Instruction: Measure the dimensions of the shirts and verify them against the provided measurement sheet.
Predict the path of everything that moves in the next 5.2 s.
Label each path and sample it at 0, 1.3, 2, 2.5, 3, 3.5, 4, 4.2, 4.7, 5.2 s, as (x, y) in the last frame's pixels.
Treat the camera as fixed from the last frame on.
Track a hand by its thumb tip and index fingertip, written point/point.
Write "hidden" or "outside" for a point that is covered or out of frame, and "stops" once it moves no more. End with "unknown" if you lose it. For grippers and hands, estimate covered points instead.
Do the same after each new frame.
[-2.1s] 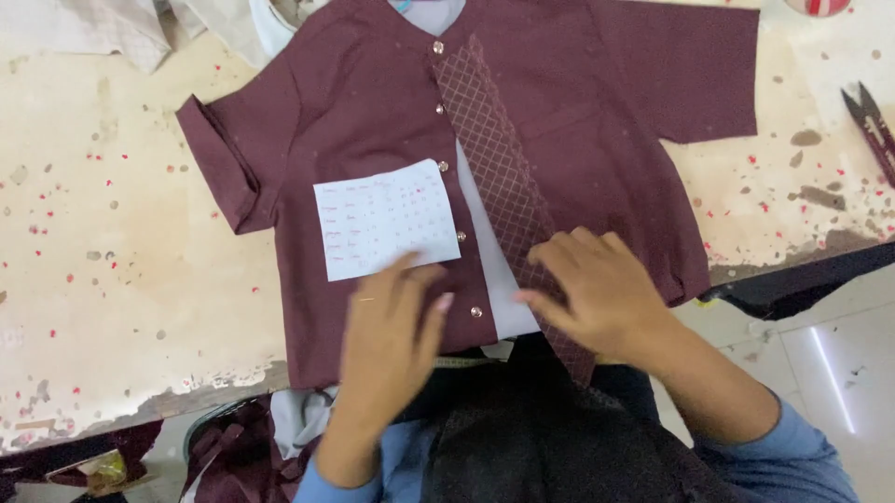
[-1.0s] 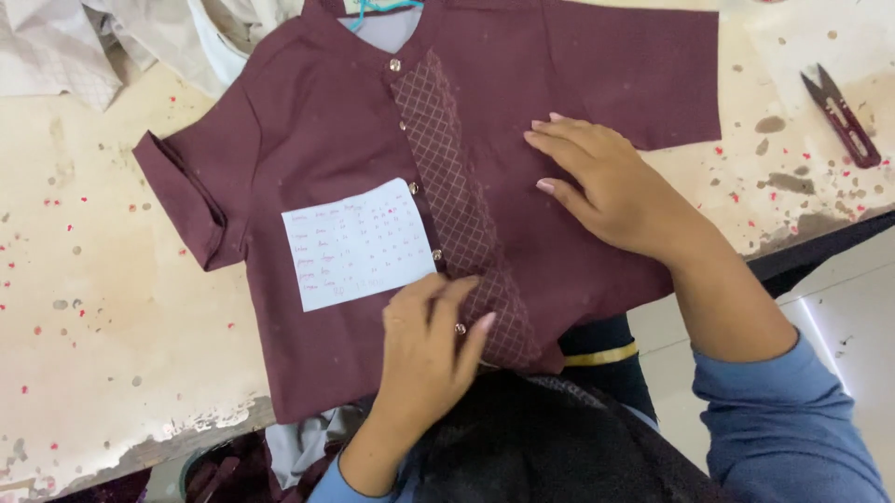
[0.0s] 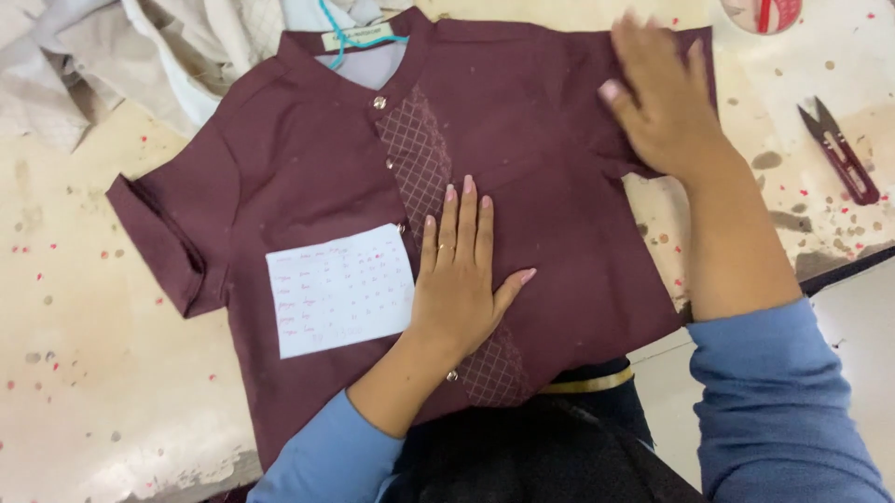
maroon shirt on teal hanger: (434, 217) (434, 251) (447, 242) (447, 242) (452, 250) (333, 296) (134, 345) (120, 353) (122, 382) (122, 382)
white paper measurement sheet: (340, 291) (340, 291) (368, 309) (369, 307) (382, 307) (238, 308) (4, 377) (24, 385) (26, 364) (4, 319)
cream shirt with embroidered placket: hidden hidden hidden hidden hidden hidden outside outside outside (585, 63)
left hand: (534, 270)/(485, 197) (278, 488)/(248, 431) (303, 389)/(299, 359) (310, 381)/(248, 349) (324, 370)/(305, 328) (238, 359)/(221, 297) (141, 356)/(82, 314) (161, 392)/(98, 340) (164, 366)/(99, 315) (137, 303)/(80, 272)
right hand: (608, 86)/(618, 23) (470, 393)/(439, 346) (468, 358)/(441, 325) (470, 356)/(442, 321) (499, 351)/(466, 298) (471, 333)/(436, 264) (225, 220)/(228, 220) (228, 143)/(212, 130) (289, 35)/(292, 9) (767, 144)/(769, 153)

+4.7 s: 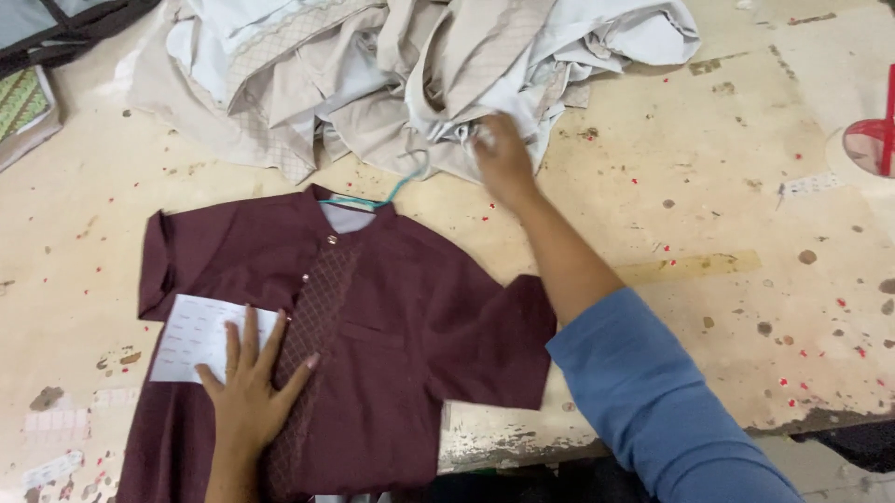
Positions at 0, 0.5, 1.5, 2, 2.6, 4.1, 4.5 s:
white paper measurement sheet: (210, 340) (205, 301) (204, 310) stops
cream shirt with embroidered placket: (489, 63) (741, 189) (725, 323) (562, 190) (579, 277) (580, 252) (571, 249)
left hand: (314, 366)/(283, 312) (313, 309)/(275, 277) (431, 211)/(437, 174) unknown
right hand: (473, 136)/(476, 120) outside (885, 487)/(859, 429) outside (754, 416)/(727, 371) (767, 312)/(785, 312) (796, 303)/(798, 300)

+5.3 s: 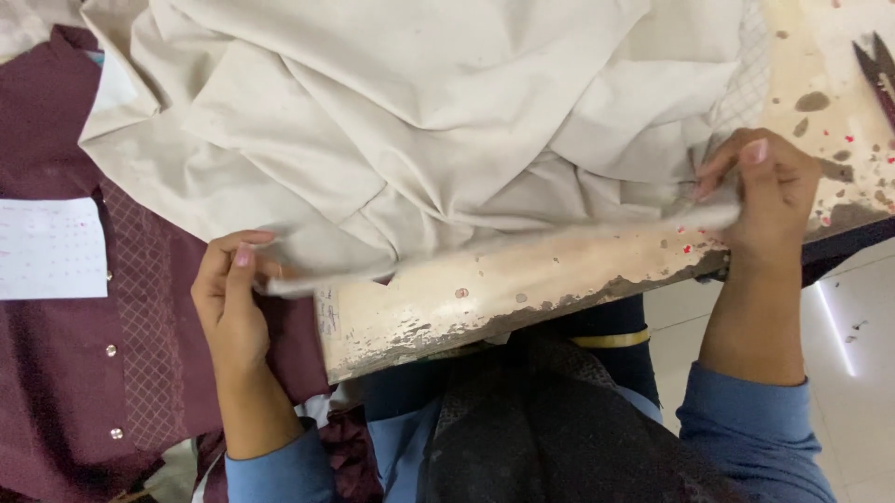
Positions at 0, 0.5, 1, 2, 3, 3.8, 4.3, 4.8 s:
cream shirt with embroidered placket: (427, 112) (429, 94) (468, 146) (482, 186) (450, 255) (416, 13) (458, 235) (472, 246)
left hand: (252, 249)/(270, 241) (457, 306)/(443, 214) (85, 115)/(92, 97) (184, 214)/(214, 247) (215, 366)/(243, 367) outside (121, 295)/(76, 271) (328, 328)/(289, 264)
right hand: (746, 142)/(707, 162) (735, 161)/(703, 89) outside (720, 191)/(692, 162) (742, 336)/(737, 334) unknown

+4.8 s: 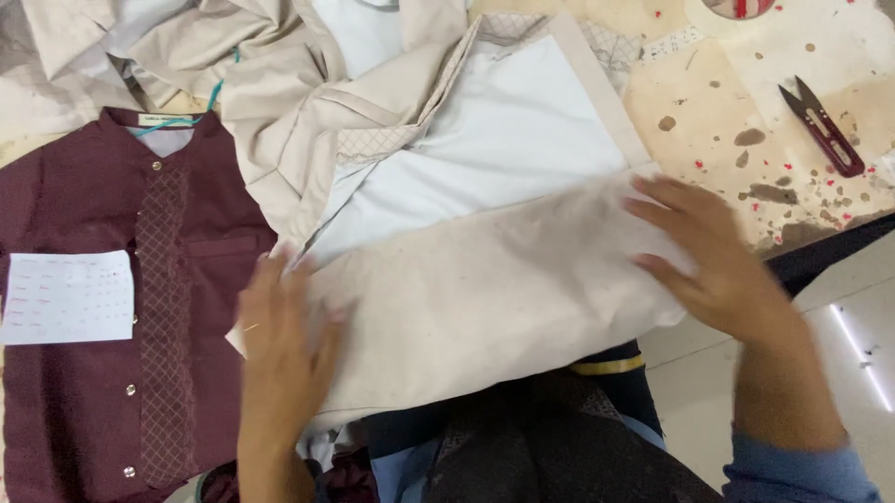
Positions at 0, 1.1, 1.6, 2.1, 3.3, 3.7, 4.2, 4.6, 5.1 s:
cream shirt with embroidered placket: (461, 238) (470, 242) (462, 246) (446, 244) (443, 247) (439, 245) (443, 237) (448, 239) (451, 236)
left hand: (337, 317)/(302, 260) (259, 324)/(296, 298) (260, 183)/(231, 182) (214, 196)/(196, 205) (267, 307)/(276, 319) (272, 307)/(268, 320) (272, 303)/(272, 312) (270, 299)/(272, 306) (276, 301)/(271, 303)
right hand: (637, 262)/(625, 209) (642, 208)/(614, 190) (567, 58)/(551, 37) (558, 58)/(559, 29) (312, 303)/(286, 299) (452, 282)/(422, 266) (622, 194)/(608, 151) (630, 185)/(647, 126) (701, 177)/(697, 175)

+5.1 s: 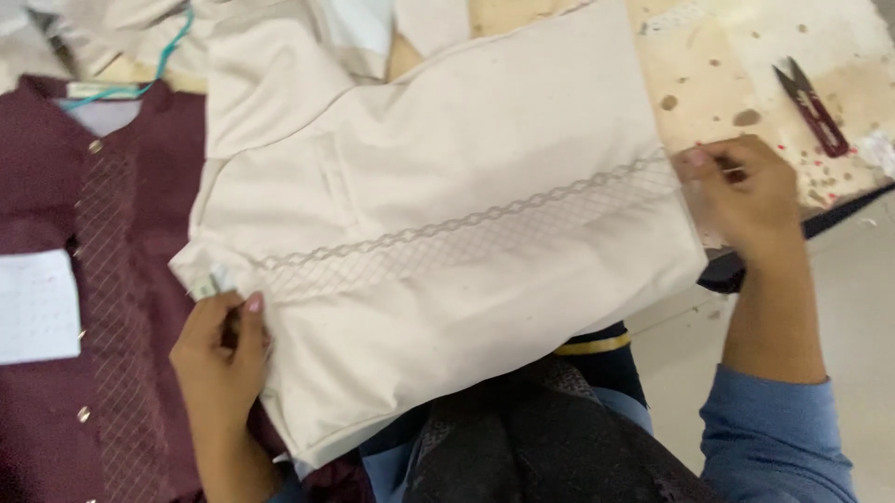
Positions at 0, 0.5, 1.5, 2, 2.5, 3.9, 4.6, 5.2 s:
left hand: (255, 303)/(249, 304) (252, 296)/(245, 304) (249, 295)/(244, 306) (244, 302)/(240, 305) (229, 311)/(231, 315) (212, 325)/(182, 321) (240, 333)/(219, 303) (238, 334)/(220, 304)
right hand: (695, 158)/(691, 156) (657, 172)/(670, 155) (648, 167)/(662, 165) (663, 170)/(672, 165) (663, 173)/(673, 170) (648, 178)/(655, 161) stops

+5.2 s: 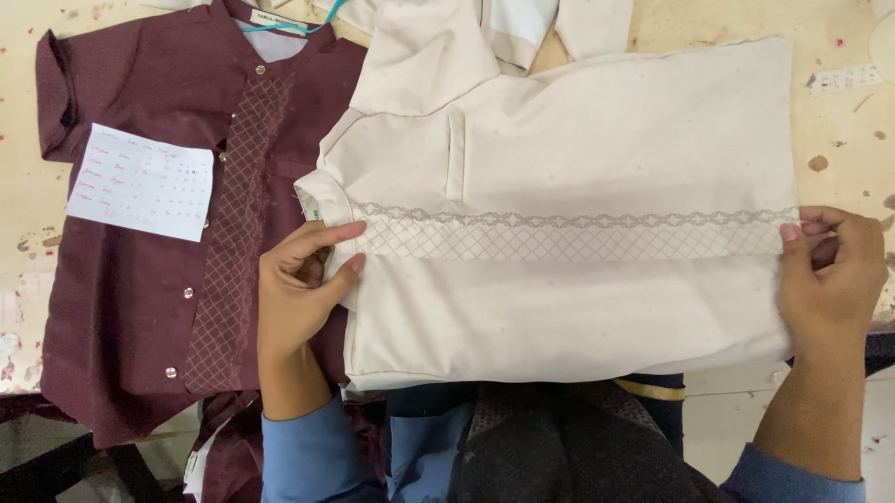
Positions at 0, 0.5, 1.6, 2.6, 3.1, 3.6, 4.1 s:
cream shirt with embroidered placket: (559, 224) (565, 227) (675, 223) (671, 203) (634, 201) (640, 181) (639, 194)
left hand: (363, 257)/(359, 226) (396, 250)/(357, 199) (611, 112)/(636, 23) (526, 201)/(521, 132) (587, 181)/(578, 111) (593, 181)/(575, 116) (505, 164)/(492, 126)
right hand: (792, 230)/(808, 213) (795, 232)/(807, 215) (780, 424)/(804, 426) (666, 353)/(660, 282) (604, 118)/(582, 106) (606, 120)/(570, 107) (612, 121)/(576, 100)

